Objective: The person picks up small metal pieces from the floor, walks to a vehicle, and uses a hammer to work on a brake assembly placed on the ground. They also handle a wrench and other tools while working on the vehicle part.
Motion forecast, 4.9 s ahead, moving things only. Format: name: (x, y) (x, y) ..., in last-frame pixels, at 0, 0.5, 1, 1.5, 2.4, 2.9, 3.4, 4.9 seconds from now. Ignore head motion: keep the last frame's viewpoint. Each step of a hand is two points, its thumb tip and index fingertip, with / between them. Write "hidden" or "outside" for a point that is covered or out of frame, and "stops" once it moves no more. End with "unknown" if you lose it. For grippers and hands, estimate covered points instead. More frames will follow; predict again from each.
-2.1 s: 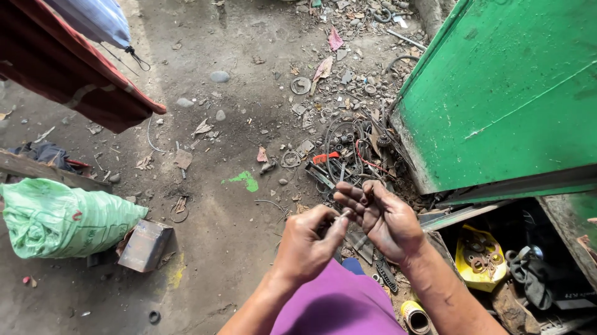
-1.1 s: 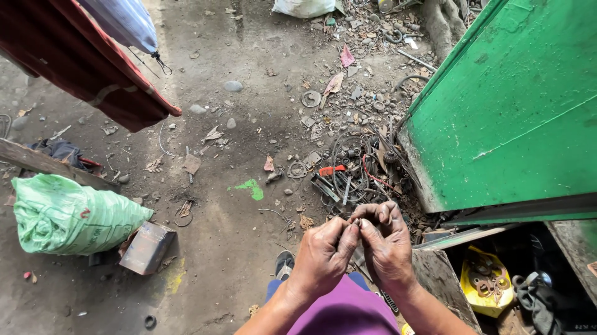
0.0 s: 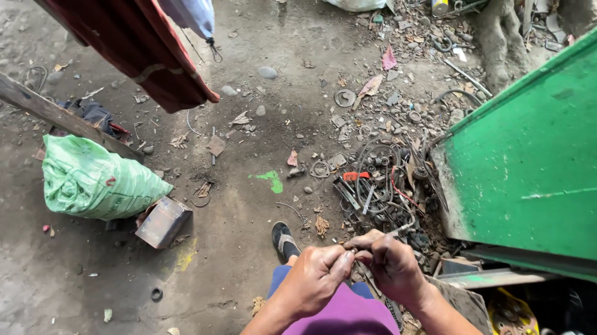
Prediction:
handful of small metal bolts: (354, 253) (257, 176) (270, 128) (322, 40) outside outside outside hidden
left hand: (350, 257)/(340, 278) (251, 181)/(248, 195) (263, 127)/(257, 140) (317, 32)/(309, 44) outside outside outside outside
right hand: (357, 257)/(374, 255) (260, 177)/(267, 188) (274, 131)/(273, 139) (322, 45)/(323, 50) outside outside outside outside

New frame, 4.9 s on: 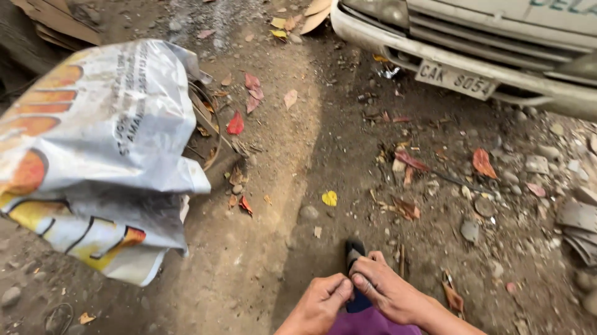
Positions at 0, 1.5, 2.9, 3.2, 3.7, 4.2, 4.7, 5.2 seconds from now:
handful of small metal bolts: hidden (252, 27) hidden hidden outside outside outside outside
left hand: (348, 286)/(346, 301) (258, 24)/(261, 22) outside outside outside outside outside outside
right hand: (355, 280)/(358, 287) (284, 16)/(280, 20) outside outside outside outside outside outside

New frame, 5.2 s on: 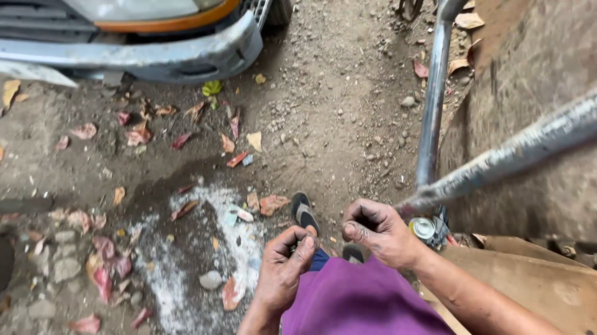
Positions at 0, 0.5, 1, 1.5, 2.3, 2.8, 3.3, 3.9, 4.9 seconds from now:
handful of small metal bolts: (295, 248) (251, 88) hidden hidden hidden hidden hidden outside outside
left hand: (312, 243)/(315, 246) (265, 90)/(266, 95) outside outside outside outside outside outside outside
right hand: (345, 231)/(348, 230) (308, 85)/(307, 84) outside outside outside outside outside outside outside

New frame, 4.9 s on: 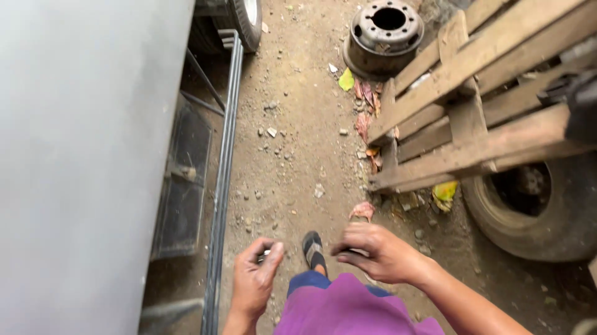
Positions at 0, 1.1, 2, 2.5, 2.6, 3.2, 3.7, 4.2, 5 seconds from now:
handful of small metal bolts: (264, 255) outside outside outside outside outside outside outside outside
left hand: (281, 249)/(285, 253) outside outside outside outside outside outside outside outside
right hand: (339, 259)/(336, 257) outside outside outside outside outside outside outside outside

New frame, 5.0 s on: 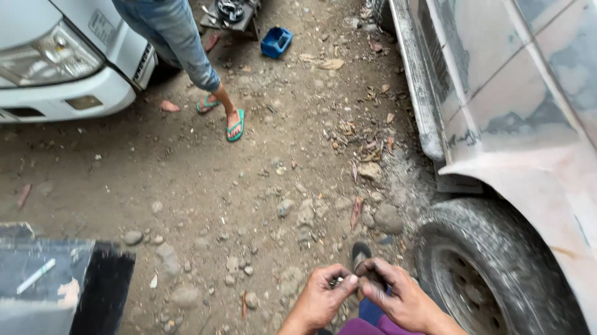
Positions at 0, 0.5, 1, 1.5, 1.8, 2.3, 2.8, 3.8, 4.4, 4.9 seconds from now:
handful of small metal bolts: (338, 280) (367, 122) (334, 81) (307, 15) outside outside outside outside outside (264, 2)
left hand: (354, 281)/(354, 289) (378, 127)/(381, 135) (337, 89)/(341, 88) (313, 24)/(318, 24) outside outside outside outside outside (266, 6)/(267, 7)
right hand: (362, 286)/(360, 280) (409, 116)/(409, 119) (387, 60)/(387, 68) (339, 6)/(339, 12) outside outside outside outside outside outside/(271, 1)

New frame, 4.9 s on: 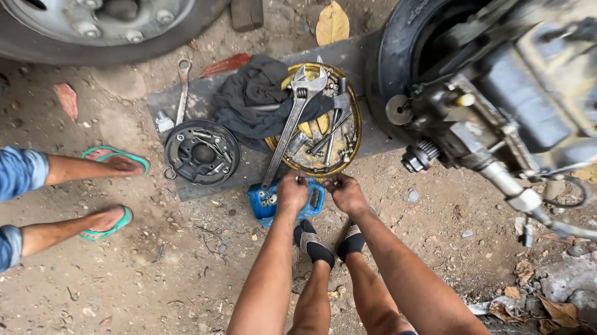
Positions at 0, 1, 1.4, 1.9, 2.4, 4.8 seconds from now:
handful of small metal bolts: (300, 180) (305, 163) (305, 163) (305, 163) (305, 163) hidden
large adjustable wrench: (290, 126) (290, 126) (293, 111) (267, 119) (241, 132) (244, 191)
steel hammer with dark handle: (331, 102) (331, 102) (331, 102) (335, 106) (340, 111) (319, 325)
left hand: (304, 181)/(306, 179) (294, 171)/(297, 161) (292, 144)/(276, 135) (279, 159)/(268, 157) (263, 164)/(262, 171) (302, 320)/(304, 298)
right hand: (324, 183)/(324, 184) (336, 162)/(336, 164) (341, 160)/(339, 157) (334, 119)/(348, 112) (339, 125)/(349, 114) outside

